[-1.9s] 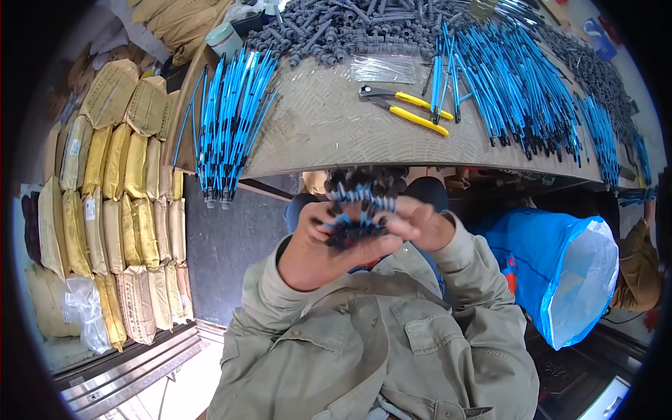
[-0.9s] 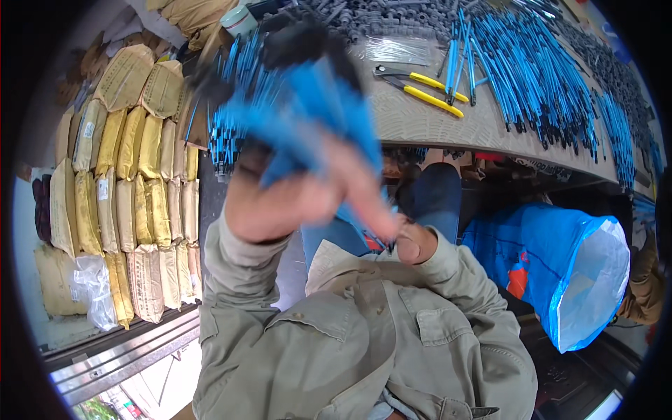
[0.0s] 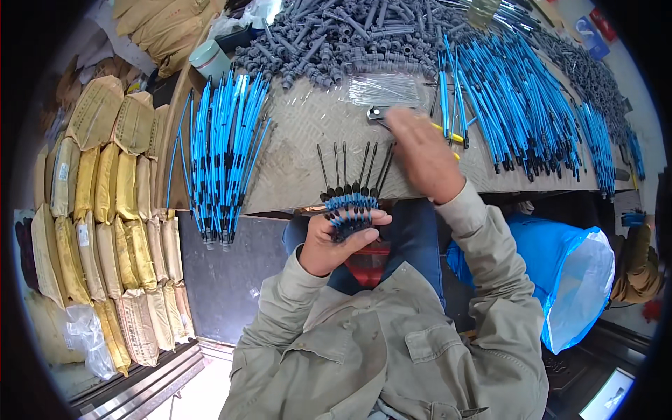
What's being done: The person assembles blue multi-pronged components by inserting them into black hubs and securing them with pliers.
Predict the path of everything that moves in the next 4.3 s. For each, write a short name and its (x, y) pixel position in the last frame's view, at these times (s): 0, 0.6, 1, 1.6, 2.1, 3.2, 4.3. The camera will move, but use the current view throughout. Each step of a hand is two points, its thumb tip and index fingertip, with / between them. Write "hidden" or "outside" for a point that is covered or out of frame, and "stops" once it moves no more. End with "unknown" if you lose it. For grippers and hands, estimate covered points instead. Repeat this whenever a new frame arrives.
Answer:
thin metal wire: hidden hidden hidden (391, 167) (385, 194) (365, 200) (362, 194)
left hand: (374, 241)/(381, 222) (365, 218)/(377, 201) (363, 208)/(375, 190) (369, 214)/(376, 196) (369, 218)/(376, 198) (365, 219)/(367, 201) (368, 221)/(373, 206)
right hand: (390, 160)/(380, 125) (385, 76)/(388, 74) (393, 62)/(393, 59) (398, 185)/(391, 166) (412, 200)/(404, 187) (391, 204)/(384, 190) (392, 208)/(390, 189)

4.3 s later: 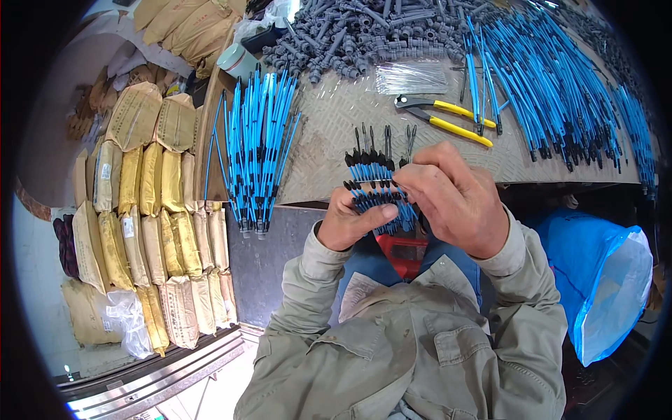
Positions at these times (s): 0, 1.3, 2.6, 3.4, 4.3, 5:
thin metal wire: (382, 182) (383, 189) (363, 178) (359, 171) (377, 166) (366, 168)
left hand: (394, 210)/(400, 194) (403, 217)/(408, 195) (401, 206)/(410, 189) (395, 203)/(405, 189) (399, 192)/(410, 181) (399, 201)/(408, 189)
right hand: (415, 196)/(409, 176) (413, 174)/(390, 147) (415, 71)/(415, 66) (409, 84)/(409, 80) (421, 63)/(422, 65) (441, 151)/(422, 138)

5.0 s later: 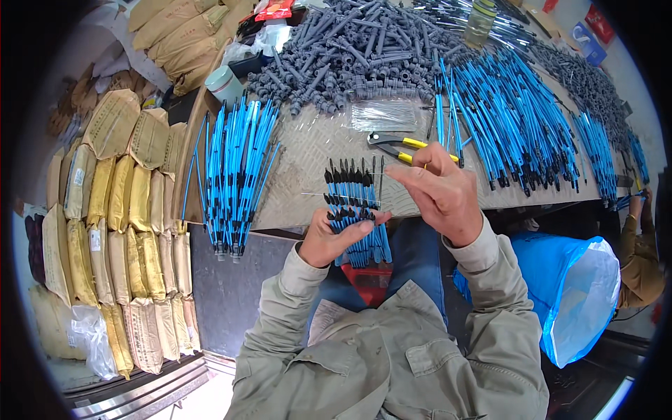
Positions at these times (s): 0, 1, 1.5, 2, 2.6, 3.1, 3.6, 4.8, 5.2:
bundle of blue ribs with black tips: (354, 205) (353, 207) (355, 208) (355, 208) (354, 209) (356, 211) (352, 213) (346, 219) (344, 226)
thin metal wire: (342, 196) (345, 194) (343, 195) (341, 195) (343, 197) (348, 202) (343, 202) (341, 224) (339, 230)
thin metal wire: (382, 173) (371, 169) (381, 179) (377, 179) (374, 179) (362, 176) (359, 177) (345, 192) (338, 198)
left hand: (372, 226)/(379, 215) (376, 229)/(380, 215) (375, 231)/(378, 218) (376, 231)/(378, 217) (374, 234)/(377, 218) (375, 235)/(380, 220) (372, 237)/(377, 220) (370, 248)/(374, 226) (368, 248)/(374, 232)
right hand: (411, 182)/(396, 170) (389, 178)/(376, 164) (398, 189)/(377, 183) (385, 189)/(378, 183) (383, 190)/(380, 185) (376, 188)/(364, 178) (373, 187)/(363, 179) (359, 202)/(351, 189) (349, 205)/(340, 192)

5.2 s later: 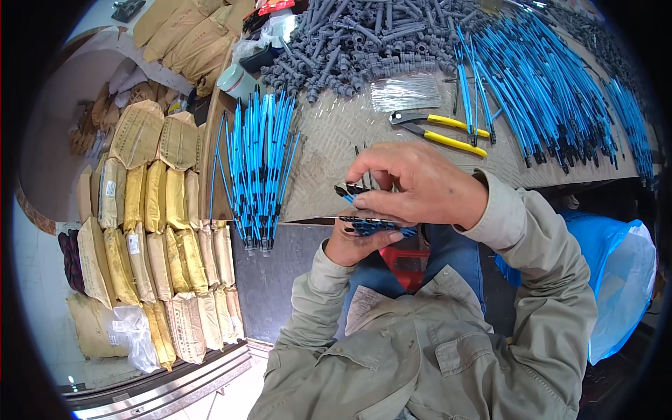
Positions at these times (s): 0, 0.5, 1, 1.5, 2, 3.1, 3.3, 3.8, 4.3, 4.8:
bundle of blue ribs with black tips: (370, 215) (366, 220) (363, 220) (361, 217) (381, 206) (399, 202) (397, 206) (399, 227) (397, 232) (393, 227)
thin metal wire: (365, 219) (357, 222) (361, 224) (364, 228) (376, 221) (414, 219) (412, 229) (410, 237) (402, 243) (400, 251)
thin metal wire: (357, 188) (350, 197) (347, 195) (346, 193) (381, 191) (407, 183) (401, 193) (404, 233) (406, 230) (398, 238)
left hand: (396, 237)/(403, 219) (388, 246)/(397, 226) (387, 244)/(397, 228) (391, 245)/(395, 225) (399, 238)/(405, 220) (411, 242)/(419, 220) (411, 244)/(420, 226) (404, 248)/(418, 220) (370, 293)/(378, 234) (373, 240)/(399, 191)
right hand: (369, 195)/(359, 182) (370, 202)/(357, 191) (371, 205)/(355, 194) (366, 199)/(357, 187) (417, 208)/(417, 189) (420, 194)/(385, 162) (405, 203)/(369, 179) (396, 198)/(373, 171) (391, 192)/(368, 161) (388, 170)/(369, 144)

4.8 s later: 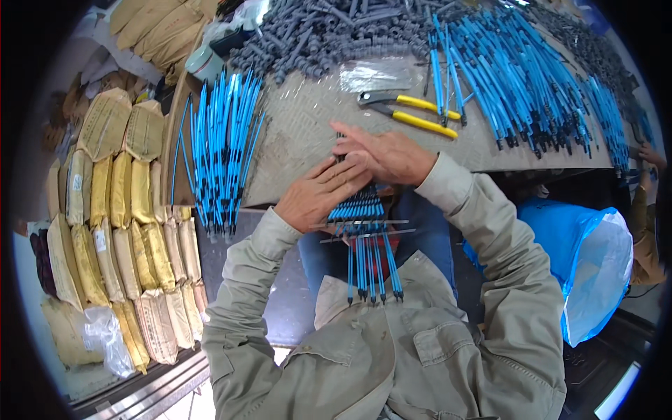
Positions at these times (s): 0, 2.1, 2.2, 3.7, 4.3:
bundle of blue ribs with black tips: (360, 210) hidden hidden (372, 215) (362, 224)
thin metal wire: (368, 235) hidden hidden (394, 243) hidden
thin metal wire: (365, 222) hidden hidden (394, 230) hidden
thin metal wire: hidden (369, 127) (368, 128) (353, 128) (340, 133)
right hand: (355, 151)/(336, 125) (400, 128)/(391, 125) (399, 128)/(391, 125) (382, 123)/(383, 119) (374, 236)/(370, 221)

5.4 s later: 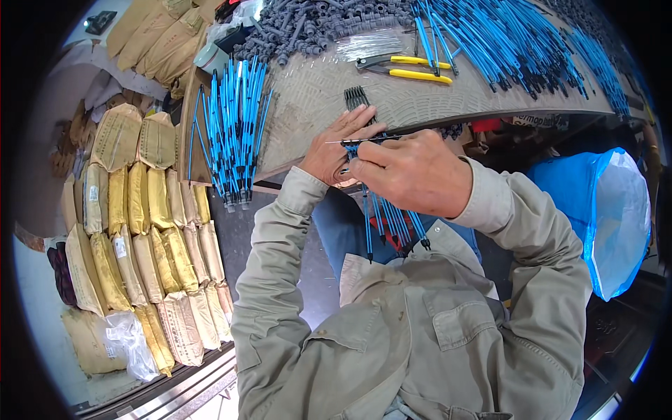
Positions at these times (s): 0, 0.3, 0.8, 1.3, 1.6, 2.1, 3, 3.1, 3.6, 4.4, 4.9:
bundle of blue ribs with black tips: (376, 178) (373, 179) (382, 179) (372, 159) (378, 146) (406, 140) (440, 193) (443, 189) (433, 204) (431, 196) (431, 197)
thin metal wire: (362, 140) (361, 139) (369, 134) (378, 120) (382, 113) hidden hidden hidden hidden hidden hidden
thin metal wire: hidden hidden hidden (347, 90) (340, 91) (374, 109) (431, 146) (436, 147) (418, 166) (431, 155) (432, 158)
gray plastic hub: hidden hidden hidden hidden hidden hidden hidden (310, 58) (365, 154) (380, 160) (389, 160)
right hand: (375, 177)/(369, 170) (372, 180)/(367, 171) (361, 169)/(365, 161) (365, 119)/(364, 106) (397, 141)/(401, 91) (382, 133)/(368, 113) (425, 179)/(415, 176) (429, 177)/(419, 175) (419, 199)/(406, 191) (416, 190)/(400, 171) (416, 194)/(400, 168)

